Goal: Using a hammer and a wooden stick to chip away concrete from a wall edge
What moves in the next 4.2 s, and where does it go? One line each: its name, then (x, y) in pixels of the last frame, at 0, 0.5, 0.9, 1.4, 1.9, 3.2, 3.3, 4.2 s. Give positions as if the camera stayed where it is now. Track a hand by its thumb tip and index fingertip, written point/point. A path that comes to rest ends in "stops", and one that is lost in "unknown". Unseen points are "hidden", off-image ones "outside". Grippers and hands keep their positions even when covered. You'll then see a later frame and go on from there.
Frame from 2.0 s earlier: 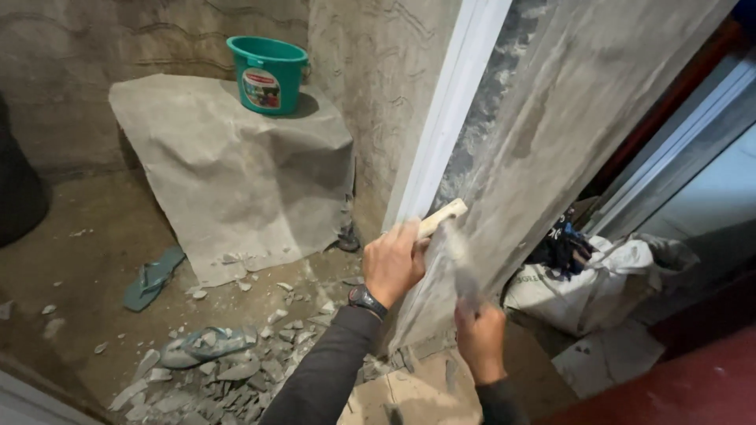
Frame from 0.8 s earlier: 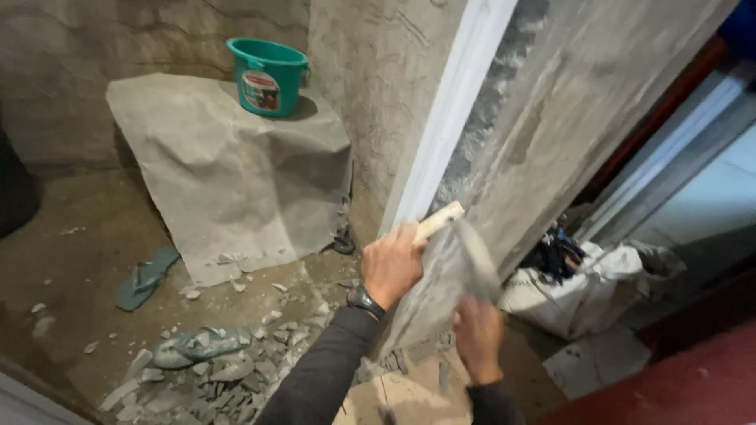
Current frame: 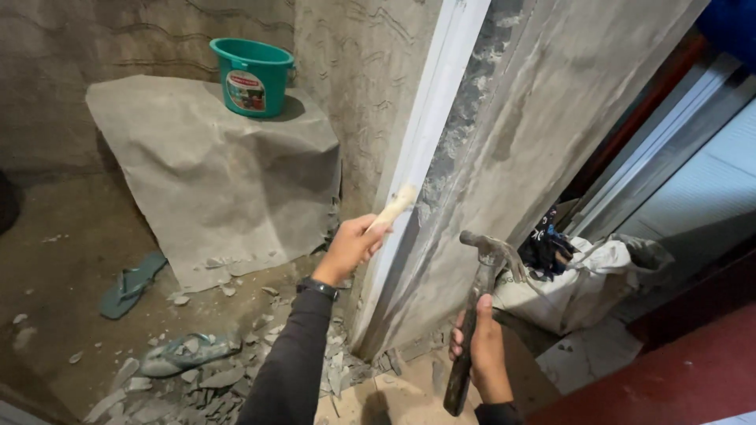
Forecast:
claw hammer with dark handle: (478, 301) (469, 300) (521, 223) (478, 193) (478, 212) (493, 198) (484, 193) (480, 199)
pale wooden stick with nail: (389, 214) (411, 192) (410, 189) (410, 192) (403, 203) (413, 196) stops
left hand: (384, 228)/(392, 233) (397, 213)/(403, 192) (398, 215)/(398, 194) (397, 215)/(391, 219) (399, 223)/(390, 226) (399, 220)/(398, 215) stops
right hand: (490, 299)/(459, 327) (450, 304)/(449, 304) (512, 259)/(514, 237) (475, 205)/(498, 215) (479, 237)/(505, 244) (494, 222)/(521, 209) (481, 215)/(518, 217) (478, 220)/(517, 224)

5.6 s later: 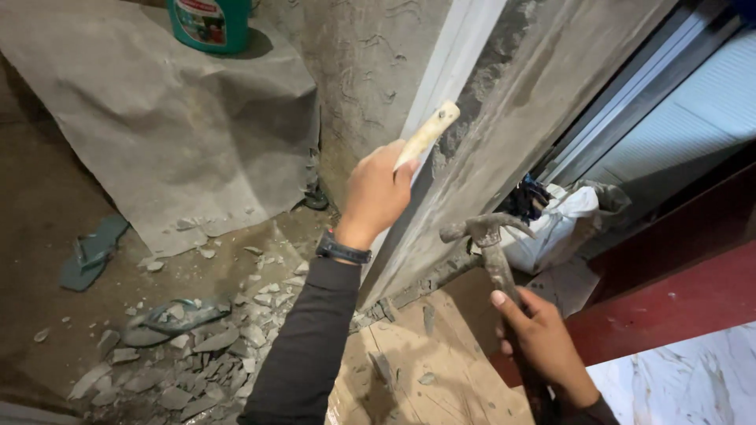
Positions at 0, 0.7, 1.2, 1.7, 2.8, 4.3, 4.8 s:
claw hammer with dark handle: (506, 293) (578, 174) (510, 183) (527, 254) (516, 324) (480, 228) (484, 257)
pale wooden stick with nail: (424, 136) (450, 135) (437, 139) (444, 143) (406, 207) (433, 183) (453, 154)
left hand: (409, 168)/(409, 155) (437, 161)/(428, 141) (428, 163)/(425, 150) (434, 165)/(431, 149) (393, 217)/(388, 212) (435, 200)/(423, 175) (450, 181)/(443, 154)
right hand: (501, 299)/(497, 313) (558, 184)/(550, 192) (494, 200)/(507, 211) (509, 246)/(506, 244) (497, 309)/(494, 316) (474, 240)/(467, 249) (496, 252)/(470, 264)

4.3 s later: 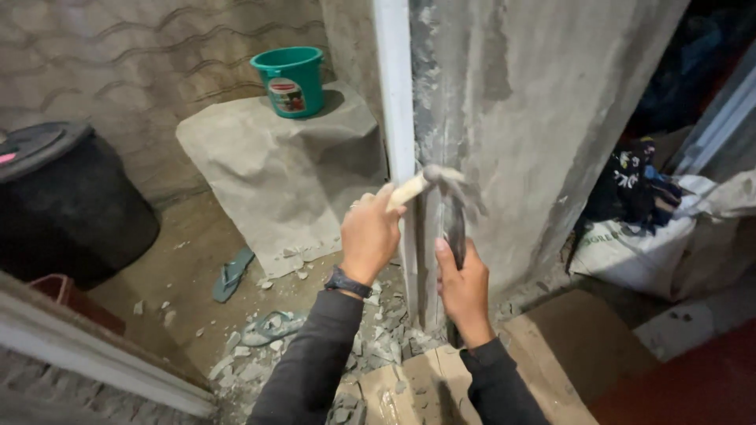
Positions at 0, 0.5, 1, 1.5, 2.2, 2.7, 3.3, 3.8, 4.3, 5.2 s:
claw hammer with dark handle: (455, 234) (458, 263) (467, 185) (532, 228) (538, 221) (474, 256) (464, 230) (456, 229) (455, 257) (449, 284)
pale wooden stick with nail: (402, 195) (395, 166) (402, 159) (404, 176) (408, 187) (396, 178) (389, 179) (390, 183) (359, 180) (383, 189)
left hand: (403, 210)/(394, 189) (390, 191)/(389, 167) (394, 185)/(390, 163) (398, 202)/(397, 182) (401, 208)/(397, 187) (383, 198)/(379, 180) (385, 202)/(368, 182) (386, 206)/(373, 185) (355, 202)/(365, 194) (371, 208)/(369, 187)
right hand: (445, 246)/(444, 256) (469, 257)/(446, 271) (469, 198)/(464, 225) (543, 208)/(513, 228) (517, 233)/(512, 243) (473, 274)/(458, 269) (459, 254)/(449, 253) (459, 232)/(444, 254) (472, 246)/(448, 274) (436, 296)/(428, 288)

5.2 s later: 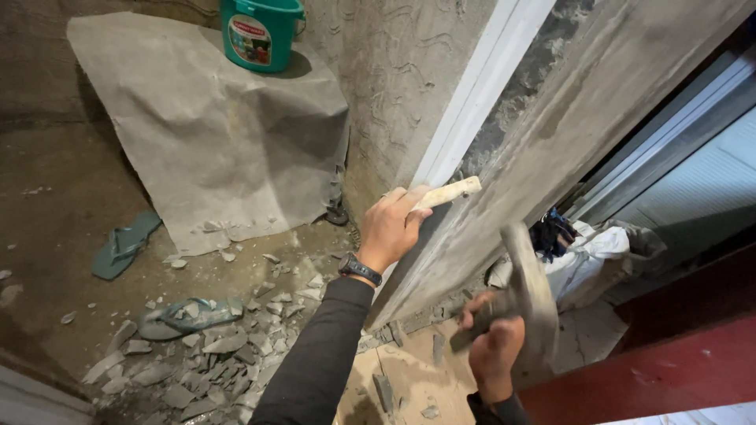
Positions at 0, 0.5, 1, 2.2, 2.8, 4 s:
claw hammer with dark handle: (508, 305) (490, 310) (476, 261) (550, 199) (548, 294) (589, 327)
pale wooden stick with nail: (443, 195) (443, 196) (447, 196) (466, 167) (445, 159) (484, 245)
left hand: (422, 211)/(426, 189) (425, 215)/(423, 197) (435, 216)/(427, 202) (452, 195)/(447, 176) (429, 189)/(435, 178) (471, 273)/(473, 249)
right hand: (501, 317)/(474, 304) (466, 309)/(464, 296) (472, 264)/(452, 290) (548, 216)/(533, 225) (542, 274)/(529, 294) (578, 321)/(569, 297)

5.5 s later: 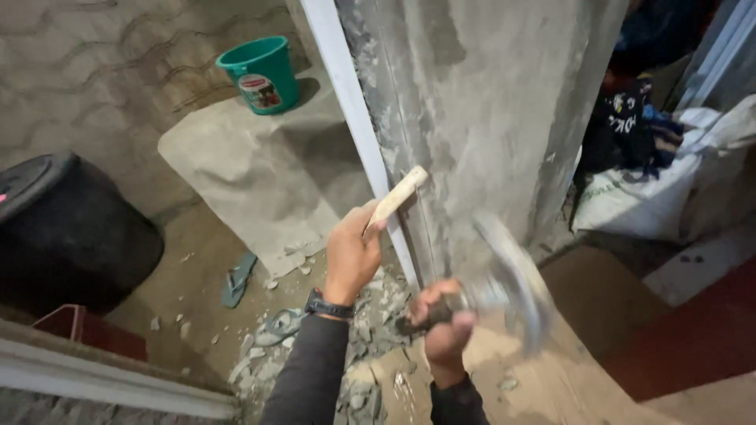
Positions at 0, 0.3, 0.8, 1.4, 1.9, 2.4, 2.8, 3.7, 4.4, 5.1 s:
claw hammer with dark handle: (478, 295) (435, 267) (469, 283) (472, 315) (429, 259) (442, 278) (438, 273) (427, 262) (463, 273) (438, 273)
right hand: (465, 316)/(430, 300) (429, 288)/(412, 291) (463, 299)/(431, 295) (454, 317)/(425, 299) (426, 276)/(409, 289) (444, 284)/(418, 293) (435, 288)/(413, 294) (426, 283)/(406, 289) (458, 282)/(432, 297) (436, 287)/(409, 301)

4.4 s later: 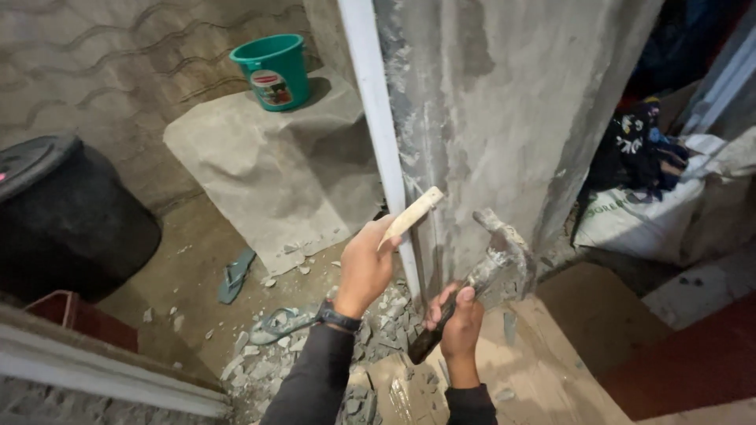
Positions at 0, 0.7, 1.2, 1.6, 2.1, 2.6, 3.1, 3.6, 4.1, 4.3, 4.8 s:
claw hammer with dark handle: (476, 280) (450, 279) (466, 297) (492, 290) (479, 319) (465, 302) (447, 281) (441, 283) (472, 296) (473, 293) (443, 300)
right hand: (472, 288)/(443, 302) (448, 292)/(419, 305) (456, 316)/(423, 310) (490, 308)/(449, 304) (458, 320)/(432, 310) (458, 329)/(430, 306) (453, 295)/(419, 299) (445, 297)/(412, 318) (477, 308)/(432, 307) (477, 306)/(433, 307) (422, 305)/(410, 319)

